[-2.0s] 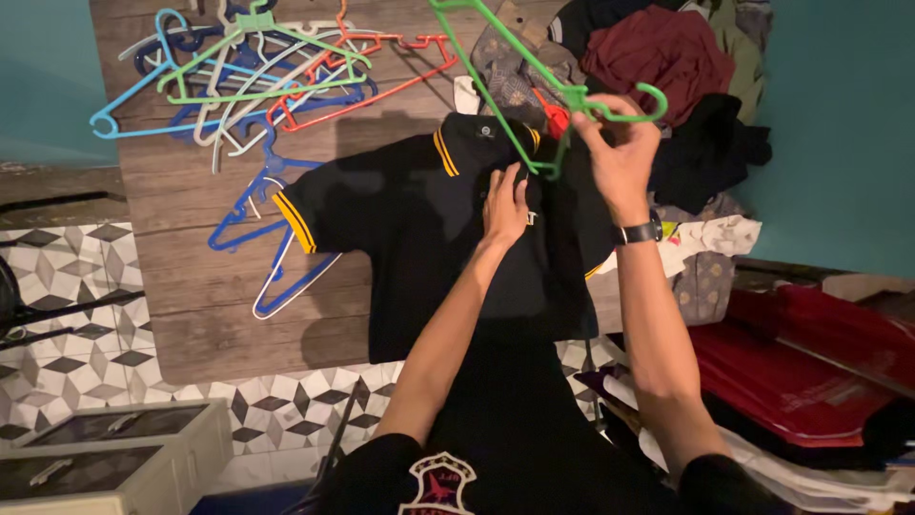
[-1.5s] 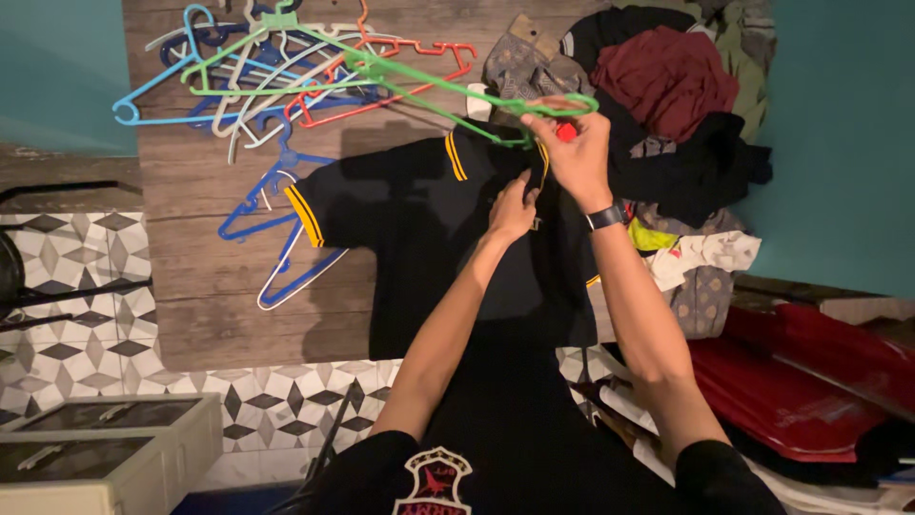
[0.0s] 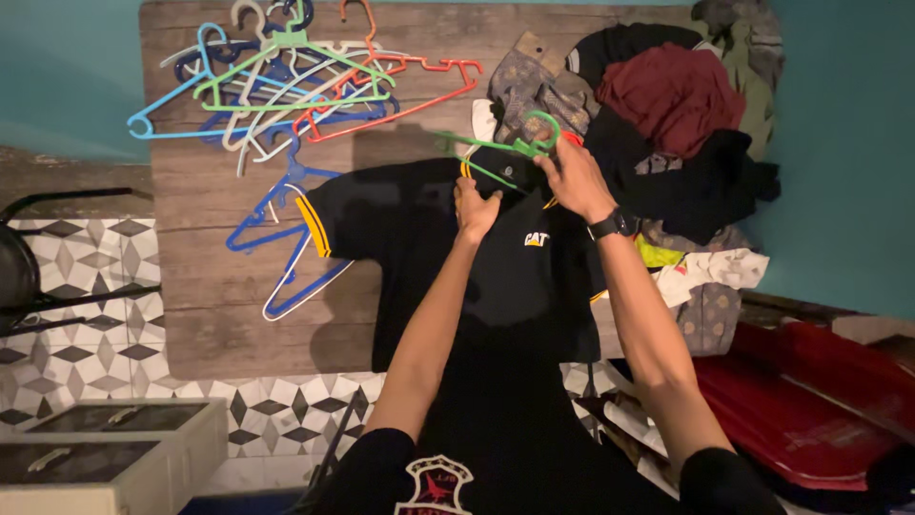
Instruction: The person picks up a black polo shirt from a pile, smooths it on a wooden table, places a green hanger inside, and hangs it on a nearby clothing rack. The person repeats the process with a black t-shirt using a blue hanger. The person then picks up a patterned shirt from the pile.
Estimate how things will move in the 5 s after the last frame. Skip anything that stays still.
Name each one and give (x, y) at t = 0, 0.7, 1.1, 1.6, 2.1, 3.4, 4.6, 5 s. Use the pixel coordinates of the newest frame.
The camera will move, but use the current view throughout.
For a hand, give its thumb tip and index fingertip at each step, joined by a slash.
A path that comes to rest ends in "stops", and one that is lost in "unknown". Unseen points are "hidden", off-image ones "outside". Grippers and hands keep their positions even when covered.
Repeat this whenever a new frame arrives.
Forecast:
green plastic hanger: (515, 153) (519, 154) (522, 171) (530, 194) (521, 199) (504, 146) stops
left hand: (497, 191)/(472, 180) (460, 184)/(454, 180) (437, 173)/(435, 177) (436, 192)/(435, 194) (452, 191)/(433, 194) (485, 156)/(483, 150) (483, 221)/(486, 210) (482, 218)/(485, 207)
right hand: (538, 159)/(542, 138) (544, 160)/(548, 144) (549, 175)/(551, 164) (563, 201)/(562, 189) (550, 205)/(550, 191) (624, 211)/(634, 205) (491, 219)/(505, 216) (499, 214)/(507, 213)

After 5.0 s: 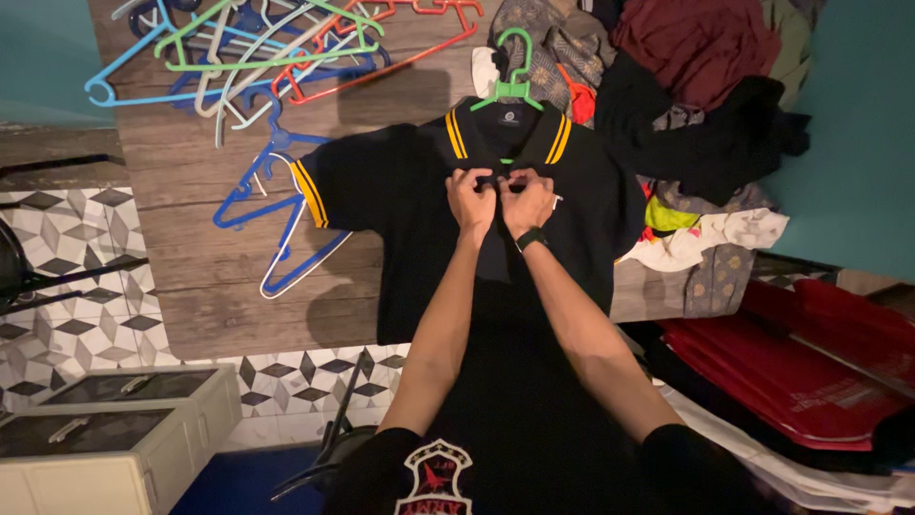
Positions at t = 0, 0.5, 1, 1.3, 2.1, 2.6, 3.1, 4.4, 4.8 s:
left hand: (485, 185)/(489, 173) (498, 175)/(491, 174) (502, 173)/(501, 171) (504, 174)/(502, 170) (513, 178)/(505, 173) (506, 180)/(501, 175) (504, 179)/(501, 177) (495, 181)/(500, 174) (496, 187)/(493, 186)
right hand: (503, 181)/(512, 179) (513, 183)/(519, 181) (506, 180)/(514, 181) (506, 184)/(512, 181) (507, 184)/(507, 179) (507, 188)/(507, 184) (509, 186)/(504, 185) (520, 184)/(518, 184) (570, 146)/(577, 124)

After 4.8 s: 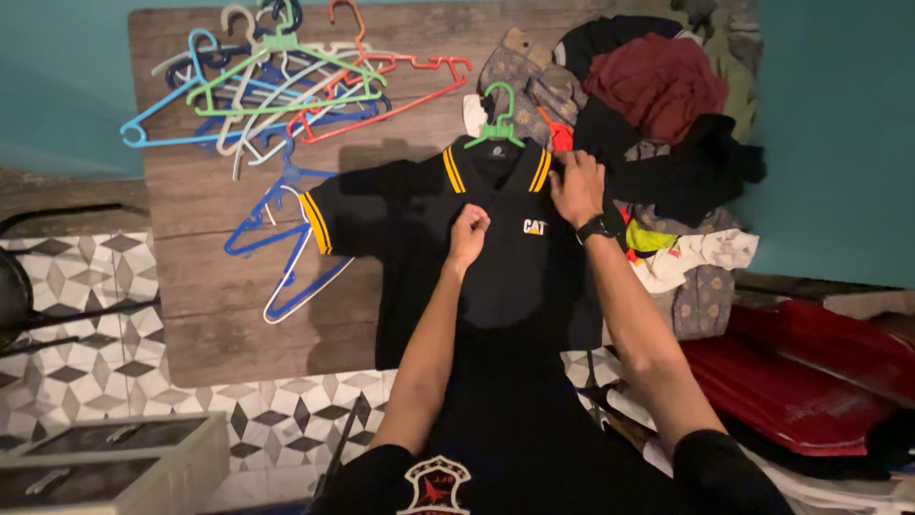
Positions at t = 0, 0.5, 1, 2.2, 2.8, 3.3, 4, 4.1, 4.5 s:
green plastic hanger: (496, 136) (500, 139) (558, 179) outside outside outside outside outside outside
black polo shirt with yellow trim: (490, 257) (492, 257) (508, 278) outside outside outside outside outside outside
left hand: (488, 216)/(486, 214) (487, 239)/(485, 231) (424, 218)/(395, 204) (751, 473)/(736, 453) outside outside outside outside outside
right hand: (552, 174)/(558, 155) (560, 179)/(562, 168) (627, 235)/(630, 223) outside outside outside outside outside outside

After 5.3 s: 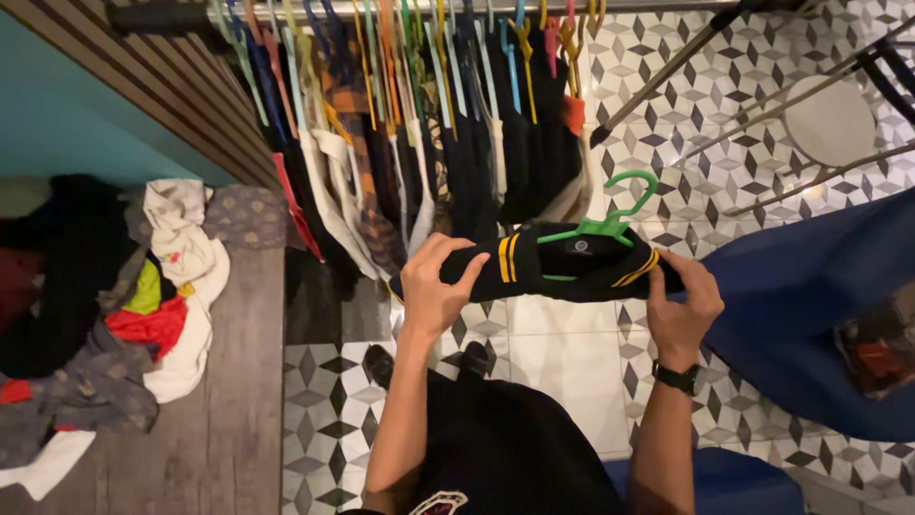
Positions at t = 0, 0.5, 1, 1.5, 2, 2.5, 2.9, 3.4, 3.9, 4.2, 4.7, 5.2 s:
green plastic hanger: (592, 232) (580, 224) (560, 217) (631, 173) (641, 156) (634, 152) (634, 146) (649, 112) (657, 104) (652, 114) (657, 109) (633, 72)
black polo shirt with yellow trim: (558, 275) (546, 275) (527, 270) (605, 241) (634, 208) (620, 211) (621, 201) (647, 165) (665, 153) (662, 166) (657, 160) (644, 117)
left hand: (484, 256)/(469, 246) (468, 251)/(452, 240) (456, 249)/(439, 238) (554, 223)/(537, 215) (601, 230)/(589, 217) (600, 224)/(584, 211) (614, 212)/(591, 199) (648, 172)/(623, 166) (668, 166)/(642, 166) (663, 177)/(637, 178) (673, 169)/(647, 166) (670, 134)/(646, 133)
right hand: (656, 265)/(664, 253) (649, 252)/(654, 240) (629, 245)/(634, 231) (690, 187)/(696, 173) (689, 147)/(693, 132) (675, 141)/(677, 127) (672, 135)/(672, 121) (677, 94)/(675, 81) (689, 92)/(668, 70) (665, 106)/(658, 81) (655, 105)/(652, 84) (626, 78)/(617, 65)

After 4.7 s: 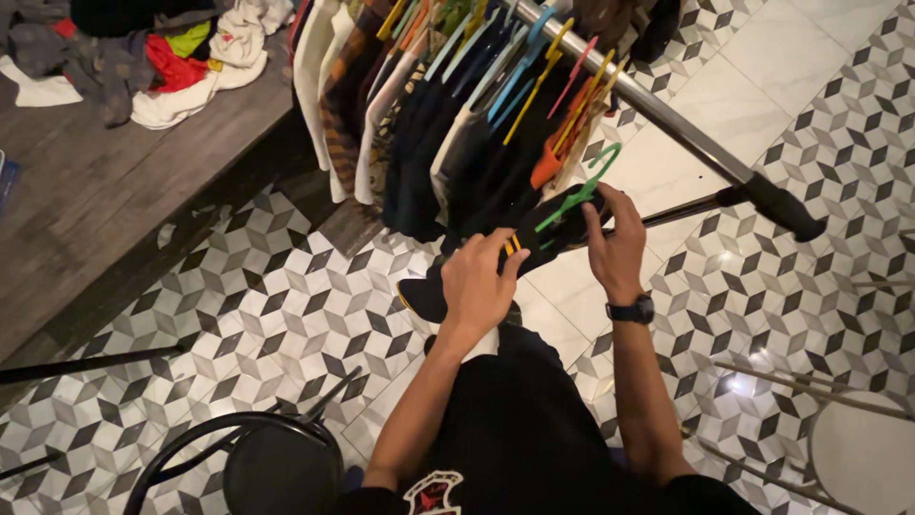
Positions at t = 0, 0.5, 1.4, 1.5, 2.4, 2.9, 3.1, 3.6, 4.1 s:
green plastic hanger: (573, 202) (597, 170) (630, 189) (614, 187) (608, 127) (594, 125) stops
black polo shirt with yellow trim: (536, 243) (612, 189) (637, 217) (627, 213) (642, 170) (645, 166) (642, 162) (632, 166) (577, 177)
left hand: (525, 252)/(511, 232) (574, 237)/(558, 220) (595, 203)/(577, 182) (588, 200)/(571, 183) (593, 168)/(579, 157) (584, 170)/(571, 160) (582, 178)/(567, 163) (533, 240)/(523, 231) (493, 280)/(482, 274)
right hand: (587, 205)/(599, 185) (602, 173)/(604, 156) (635, 175)/(626, 167) (629, 172)/(619, 161) (630, 132)/(631, 122) (620, 112)/(629, 80) (613, 118)/(634, 76) (589, 212)/(603, 156) (582, 225)/(581, 195)

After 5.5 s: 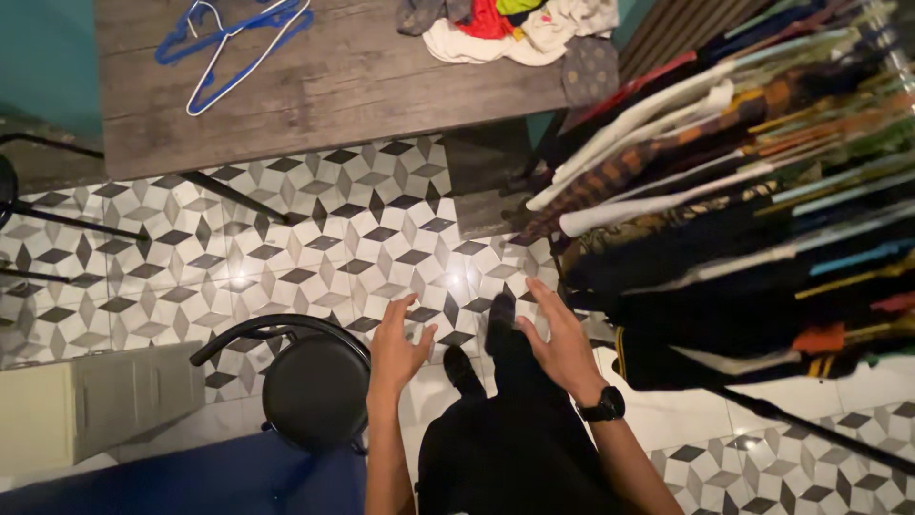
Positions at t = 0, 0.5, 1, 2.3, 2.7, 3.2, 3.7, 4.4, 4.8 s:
left hand: (435, 329)/(415, 296) (474, 207)/(458, 175) (463, 163)/(442, 133) outside outside outside outside outside outside
right hand: (520, 320)/(531, 279) (542, 191)/(551, 146) (543, 110)/(553, 72) outside outside (518, 37)/(558, 0) (517, 37)/(564, 10) outside outside

